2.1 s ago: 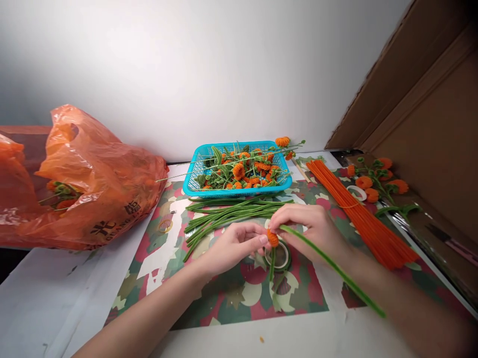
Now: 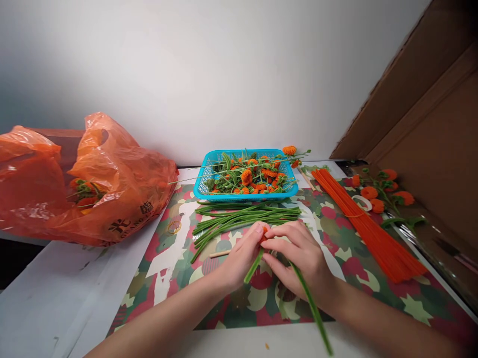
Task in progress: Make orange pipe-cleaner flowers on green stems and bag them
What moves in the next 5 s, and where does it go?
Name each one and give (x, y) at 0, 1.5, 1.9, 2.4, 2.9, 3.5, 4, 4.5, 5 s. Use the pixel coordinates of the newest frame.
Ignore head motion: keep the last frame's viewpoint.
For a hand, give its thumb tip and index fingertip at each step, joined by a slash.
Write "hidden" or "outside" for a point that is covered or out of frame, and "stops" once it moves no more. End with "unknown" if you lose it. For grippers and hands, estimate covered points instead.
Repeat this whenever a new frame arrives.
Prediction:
left hand: (264, 226)/(268, 241) (276, 236)/(279, 231) (274, 238)/(273, 232) (275, 242)/(280, 236) (272, 238)/(274, 229) (278, 240)/(278, 233) (269, 234)/(270, 221) (274, 238)/(274, 233) (268, 245)/(271, 233)
right hand: (268, 253)/(261, 251) (284, 237)/(278, 249) (278, 239)/(275, 244) (277, 241)/(282, 251) (276, 232)/(276, 244) (278, 238)/(281, 251) (276, 226)/(282, 247) (279, 237)/(283, 251) (276, 239)/(277, 250)

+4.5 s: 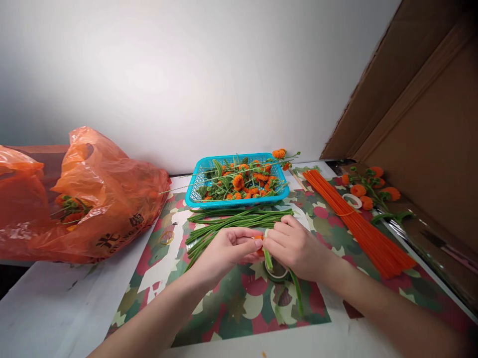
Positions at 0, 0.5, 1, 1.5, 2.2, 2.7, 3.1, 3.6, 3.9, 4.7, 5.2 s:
orange pipe-cleaner flower with green stem: (261, 246) (258, 242) (265, 237) (260, 238) (260, 240) (262, 241) (264, 239) (267, 244) (264, 240) (256, 233) (261, 232)
left hand: (266, 242)/(267, 237) (261, 250)/(264, 238) (259, 245)/(264, 234) (266, 241)/(263, 238) (267, 238)/(261, 236) (265, 239)/(260, 245) (265, 243)/(264, 248) (271, 252)/(273, 255) (271, 243)/(272, 252) (258, 238)/(258, 232) (263, 236)/(262, 238)
right hand: (271, 241)/(276, 255) (268, 243)/(271, 255) (268, 241)/(269, 260) (265, 235)/(276, 255) (267, 242)/(263, 244) (263, 251)/(269, 263) (258, 252)/(271, 258) (266, 260)/(278, 264) (269, 252)/(279, 263) (264, 238)/(262, 246) (269, 237)/(265, 244)

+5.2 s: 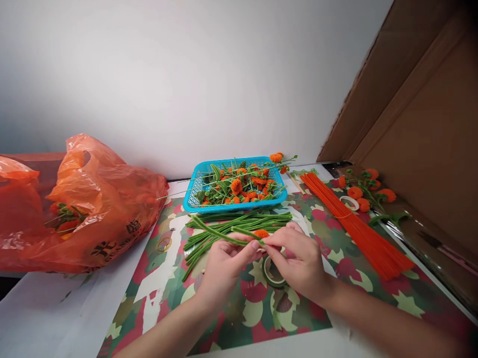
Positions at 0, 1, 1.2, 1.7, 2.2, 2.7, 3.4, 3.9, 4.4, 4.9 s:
orange pipe-cleaner flower with green stem: (259, 237) (253, 231) (254, 233) (258, 237) (258, 235) (258, 266) (257, 237) (254, 237) (260, 243) (256, 245)
left hand: (261, 241)/(261, 243) (252, 233)/(254, 237) (256, 236)/(260, 234) (256, 248)/(260, 245) (257, 231)/(255, 231) (267, 250)/(272, 252) (257, 241)/(255, 245) (254, 236)/(254, 241) (258, 243)/(261, 246) (258, 242)/(262, 243)
right hand: (267, 242)/(264, 249) (266, 235)/(261, 233) (264, 238)/(260, 240) (264, 239)/(265, 250) (266, 228)/(269, 237) (261, 240)/(261, 242) (269, 234)/(267, 237) (256, 256)/(255, 253) (259, 250)/(264, 260) (270, 251)/(256, 253)

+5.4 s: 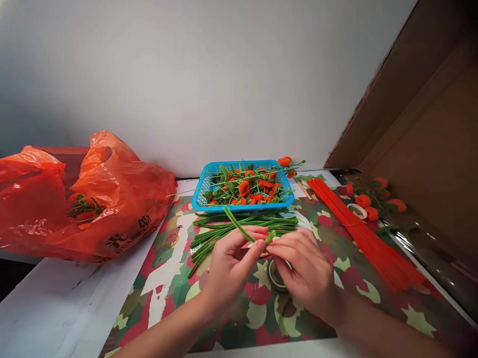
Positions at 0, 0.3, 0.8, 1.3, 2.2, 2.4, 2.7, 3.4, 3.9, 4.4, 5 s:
orange pipe-cleaner flower with green stem: (267, 241) (267, 241) (272, 243) (263, 232) (264, 226) (261, 201) (257, 203) (265, 203) (266, 225) (262, 202) (266, 212)
left hand: (264, 240)/(270, 238) (266, 241)/(268, 240) (264, 256)/(275, 261) (265, 234)/(265, 233) (265, 228)/(266, 231) (263, 203)/(262, 201) (261, 202)/(261, 202) (262, 207)/(264, 211) (270, 212)/(274, 220) (263, 206)/(259, 198) (272, 214)/(273, 213)
right hand: (278, 252)/(267, 253) (282, 254)/(274, 264) (273, 249)/(285, 253) (272, 242)/(270, 243) (275, 229)/(270, 234) (269, 207)/(266, 211) (265, 210)/(265, 213) (264, 211)/(264, 219) (268, 209)/(266, 209) (273, 212)/(271, 214) (271, 213)/(271, 199)

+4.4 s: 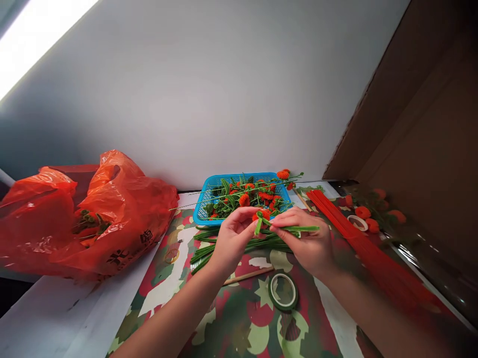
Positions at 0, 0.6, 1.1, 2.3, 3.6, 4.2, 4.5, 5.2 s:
orange pipe-cleaner flower with green stem: (262, 217) (267, 226) (267, 221) (263, 216) (260, 219) (259, 218) (260, 219) (264, 219)
left hand: (263, 221)/(260, 212) (272, 228)/(273, 228) (270, 222)/(267, 214) (266, 220)/(263, 225) (262, 222)/(261, 230) (259, 219)/(255, 226) (262, 218)/(256, 223) (268, 223)/(264, 218)
right hand: (273, 226)/(270, 229) (271, 228)/(271, 213) (270, 226)/(280, 210) (277, 228)/(266, 228) (273, 224)/(269, 230) (275, 215)/(271, 220) (268, 227)/(272, 234) (270, 223)/(277, 238)

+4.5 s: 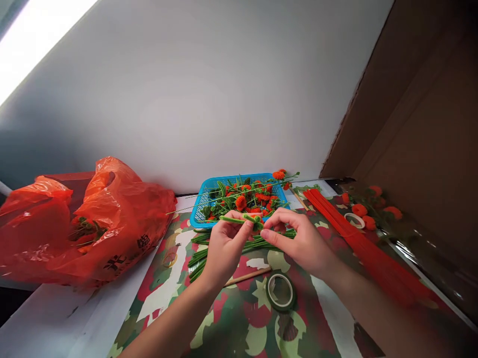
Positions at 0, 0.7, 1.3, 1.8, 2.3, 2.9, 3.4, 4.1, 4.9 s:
orange pipe-cleaner flower with green stem: (255, 221) (259, 220) (260, 231) (264, 247) (260, 242) (259, 233) (262, 223) (264, 223) (264, 230)
left hand: (256, 219)/(251, 225) (262, 224)/(259, 219) (262, 223)/(262, 225) (269, 229)/(266, 237) (264, 224)/(262, 234) (263, 229)/(254, 230) (261, 226)/(264, 229) (264, 229)/(261, 231) (258, 245)/(262, 256)
right hand: (262, 229)/(266, 235) (264, 224)/(271, 239) (267, 225)/(263, 234) (265, 252)/(273, 258) (268, 241)/(262, 243) (270, 232)/(265, 238) (274, 231)/(263, 235) (267, 226)/(282, 226) (265, 227)/(283, 224)

